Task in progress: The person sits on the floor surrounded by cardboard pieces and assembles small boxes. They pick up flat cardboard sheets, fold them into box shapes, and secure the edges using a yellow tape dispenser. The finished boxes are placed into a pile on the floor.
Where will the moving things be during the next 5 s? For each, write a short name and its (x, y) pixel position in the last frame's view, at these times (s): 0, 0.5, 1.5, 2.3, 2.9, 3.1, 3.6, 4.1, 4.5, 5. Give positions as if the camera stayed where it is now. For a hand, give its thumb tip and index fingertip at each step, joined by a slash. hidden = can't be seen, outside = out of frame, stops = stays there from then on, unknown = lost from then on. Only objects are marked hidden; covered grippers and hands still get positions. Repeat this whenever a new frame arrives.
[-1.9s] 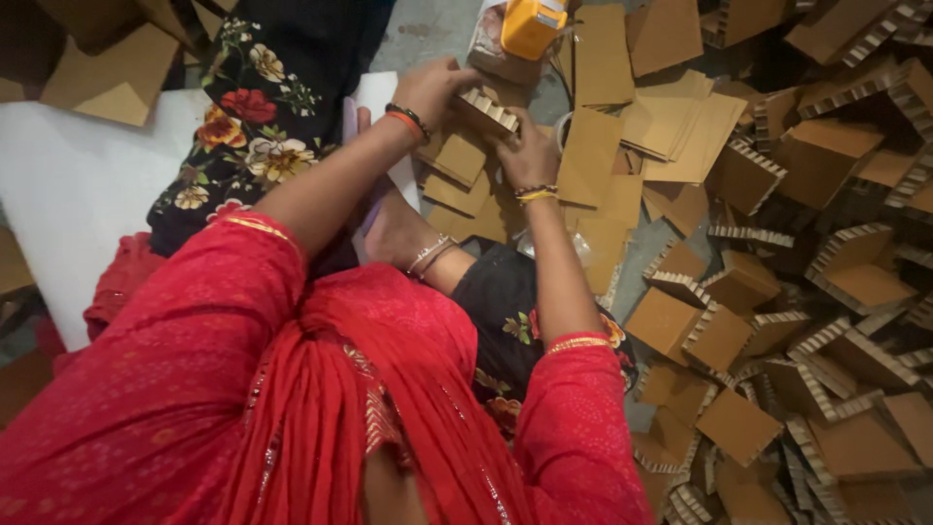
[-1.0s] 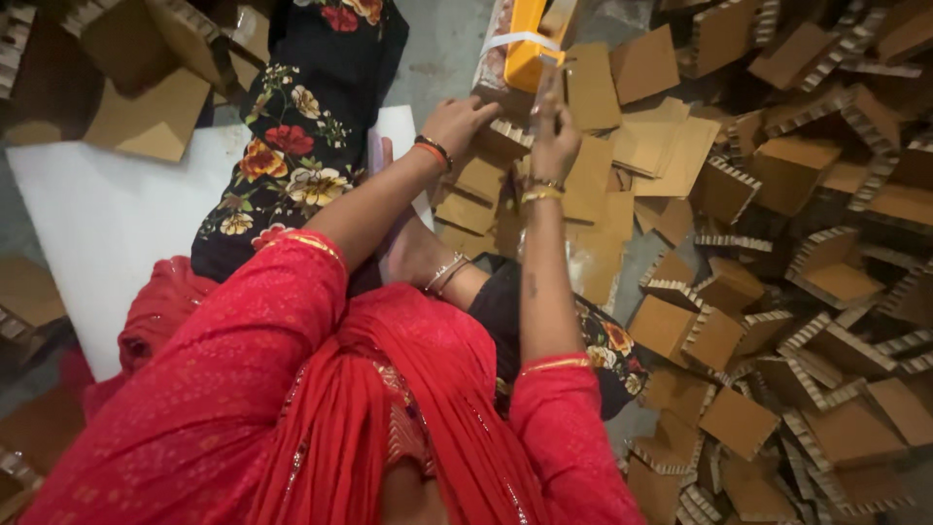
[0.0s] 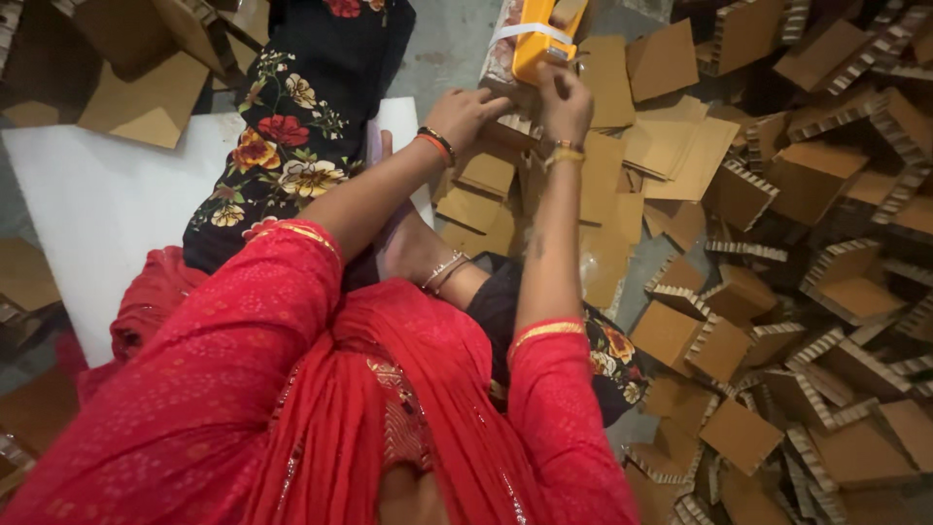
folded honeycomb cardboard piece: (509, 136) (520, 153) (491, 68) (503, 131) (509, 133) (505, 132) (505, 142) (506, 136) (518, 134) (521, 155)
left hand: (484, 137)/(506, 109) (497, 142)/(519, 142) (477, 88)/(445, 56) (494, 135)/(508, 99) (481, 122)/(497, 108) (481, 119)/(497, 104) (481, 129)/(494, 110) (482, 123)/(494, 107) (501, 125)/(514, 108) (499, 145)/(518, 140)
right hand: (543, 71)/(545, 70) (532, 131)/(536, 116) (534, 122)/(524, 99) (505, 141)/(514, 113) (569, 2)/(564, 24) (574, 55)/(560, 73) (503, 150)/(509, 168) (504, 145)/(527, 111) (557, 61)/(559, 74) (536, 139)/(537, 136)

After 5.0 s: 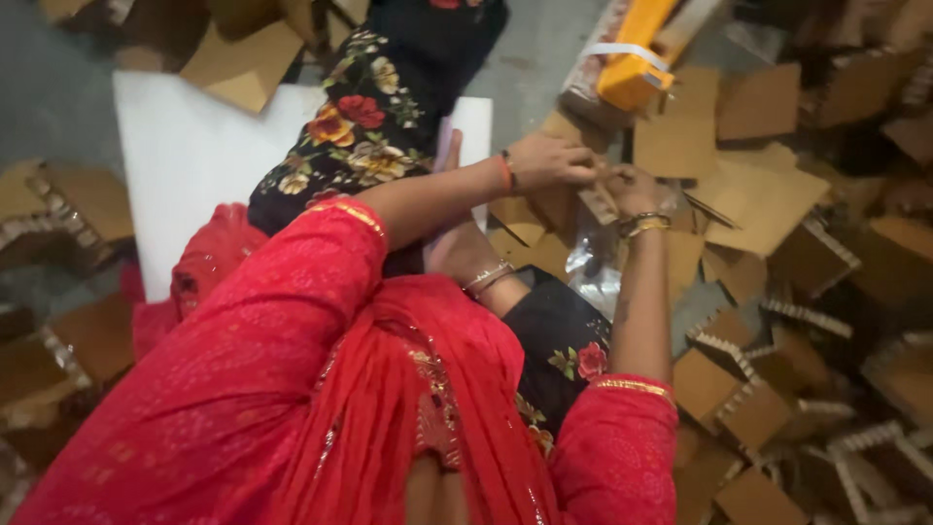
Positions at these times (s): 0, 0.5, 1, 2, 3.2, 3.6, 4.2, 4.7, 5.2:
folded honeycomb cardboard piece: (588, 190) (580, 204) (583, 185) (585, 146) (589, 130) (586, 136) (585, 142) (577, 190) (575, 179)
left hand: (570, 177)/(591, 176) (566, 191)/(582, 186) (562, 175)/(580, 167) (564, 132)/(586, 111) (583, 107)/(584, 99) (575, 123)/(586, 101) (566, 133)/(589, 107) (567, 190)/(577, 179) (567, 195)/(571, 183)
right hand: (604, 175)/(606, 172) (583, 193)/(605, 163) (600, 171)/(600, 166) (580, 158)/(611, 144) (576, 162)/(569, 173) (572, 167)/(592, 165) (610, 99)/(614, 106) (584, 179)/(581, 173) (583, 185)/(588, 164)

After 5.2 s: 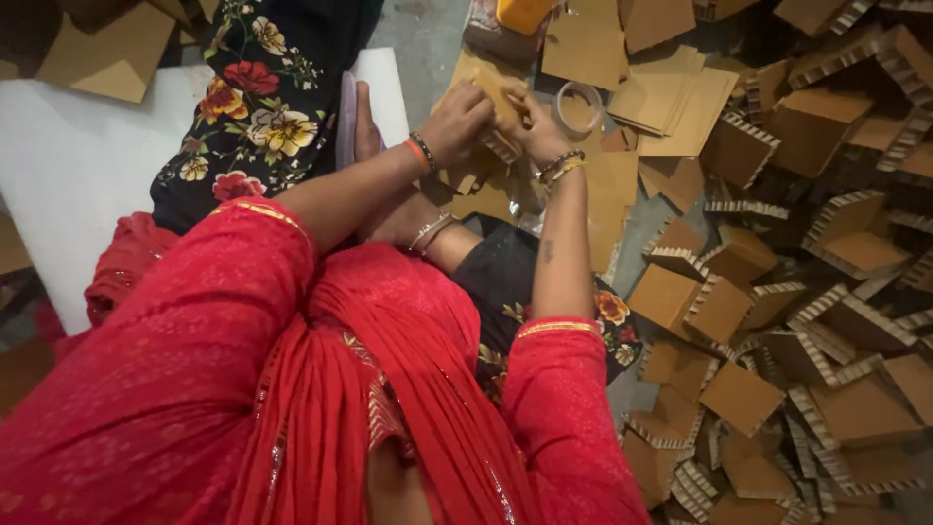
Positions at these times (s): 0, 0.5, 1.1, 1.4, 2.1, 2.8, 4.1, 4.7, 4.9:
folded honeycomb cardboard piece: (496, 117) (492, 101) (491, 89) (491, 86) hidden hidden hidden hidden hidden
folded honeycomb cardboard piece: (739, 150) (739, 150) (739, 150) (739, 150) (739, 150) (737, 52) (479, 154) (475, 141) (486, 129)
long tan cardboard sheet: (469, 76) (469, 76) (469, 76) (469, 76) (469, 76) (501, 126) (488, 77) stops
left hand: (488, 134)/(489, 120) (478, 108)/(475, 82) (465, 88)/(473, 57) (462, 86)/(468, 60) (429, 4)/outside (464, 142)/(473, 92) unknown
right hand: (507, 122)/(509, 99) (508, 108)/(503, 76) (494, 117)/(508, 89) (500, 121)/(517, 82) (763, 184)/(776, 188) (704, 98)/(728, 85) (505, 161)/(511, 134) (482, 145)/(504, 93) (503, 114)/(518, 82)

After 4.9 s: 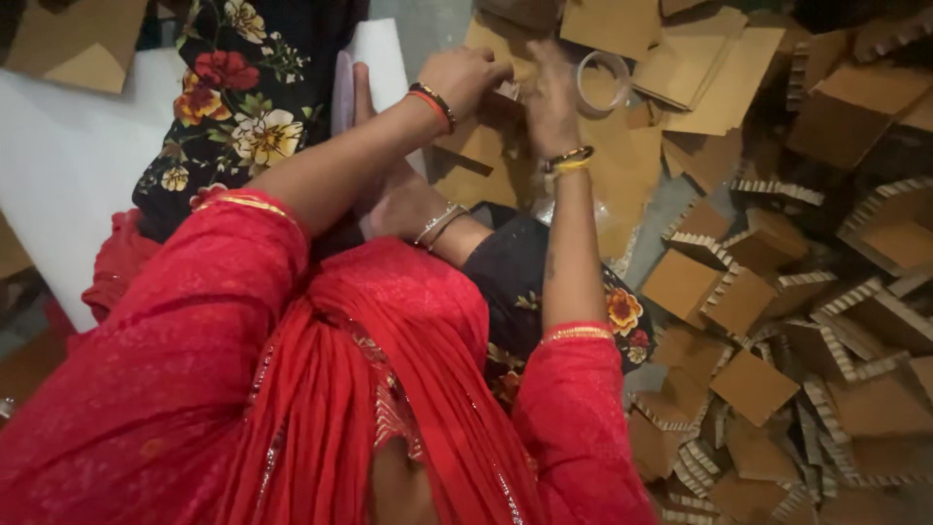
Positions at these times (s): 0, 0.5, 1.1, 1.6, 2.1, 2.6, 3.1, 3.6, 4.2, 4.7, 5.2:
folded honeycomb cardboard piece: (499, 102) (505, 100) hidden hidden (469, 121) (514, 106) (503, 100) (528, 99) (529, 99) (527, 93) (510, 73)
thin tan cardboard sheet: (609, 22) (617, 2) (474, 106) (473, 107) (469, 101) (470, 140) (481, 141) (483, 158) (481, 160) (480, 155) (476, 133)
left hand: (485, 99)/(503, 80) (482, 79)/(500, 75) (501, 85)/(506, 70) (501, 90)/(492, 78) (489, 112)/(482, 72) (462, 126)/(516, 80) (473, 90)/(505, 70) (508, 126)/(532, 57) (510, 126)/(522, 97) (497, 122)/(517, 90) (489, 98)/(498, 56)
right hand: (516, 85)/(533, 49) (555, 57)/(579, 20) (486, 157)/(483, 118) (470, 153)/(472, 104) (470, 144)/(480, 114) (475, 140)/(488, 104) (509, 131)/(551, 84) (510, 128)/(526, 100) (510, 130)/(517, 106) (507, 124)/(519, 97) (522, 98)/(549, 73)

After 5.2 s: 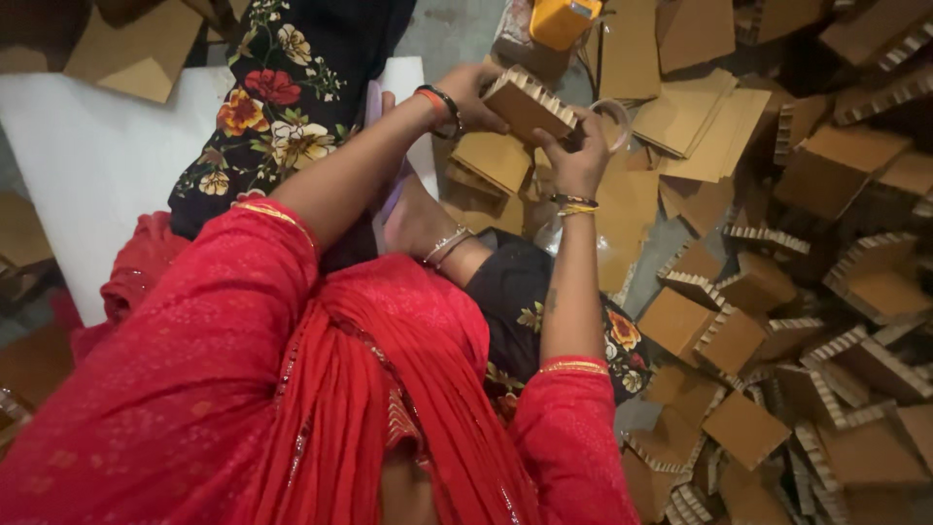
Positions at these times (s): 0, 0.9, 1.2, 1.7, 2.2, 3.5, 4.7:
folded honeycomb cardboard piece: (529, 108) (532, 103) (529, 96) (534, 95) (539, 108) (534, 141) (539, 101)
thin tan cardboard sheet: (491, 160) (502, 143) (503, 140) (503, 137) (504, 149) (497, 172) (493, 153)
left hand: (505, 129)/(516, 91) (505, 83)/(530, 75) (512, 94)/(530, 73) (510, 94)/(536, 68) (527, 105)/(535, 78) (517, 136)/(524, 127) (507, 93)/(521, 55)
right hand: (537, 131)/(563, 110) outside outside/(590, 10) (550, 115)/(542, 136) (533, 122)/(560, 115) (564, 108)/(565, 99) (584, 121)/(561, 101)

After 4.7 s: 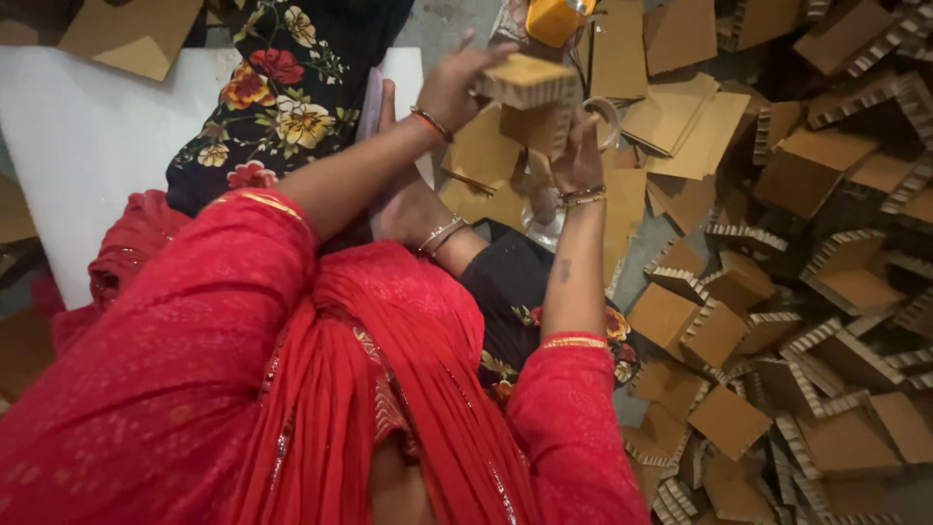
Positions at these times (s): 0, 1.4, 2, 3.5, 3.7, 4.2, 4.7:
folded honeycomb cardboard piece: (531, 99) (523, 112) (531, 92) (532, 103) (529, 103) (533, 112) (525, 122)
thin tan cardboard sheet: (483, 150) (484, 146) (491, 133) (485, 141) (485, 141) (494, 137) (477, 155)
left hand: (498, 90)/(514, 51) (499, 93)/(514, 78) (507, 72)/(519, 65) (511, 83)/(524, 68) (508, 84)/(525, 70) (505, 87)/(534, 83) (500, 120)/(523, 119)
right hand: (574, 122)/(552, 101) (526, 126)/(538, 96) outside (529, 110)/(567, 89) (527, 112)/(554, 86) (570, 40)/(573, 53) (553, 113)/(559, 102)

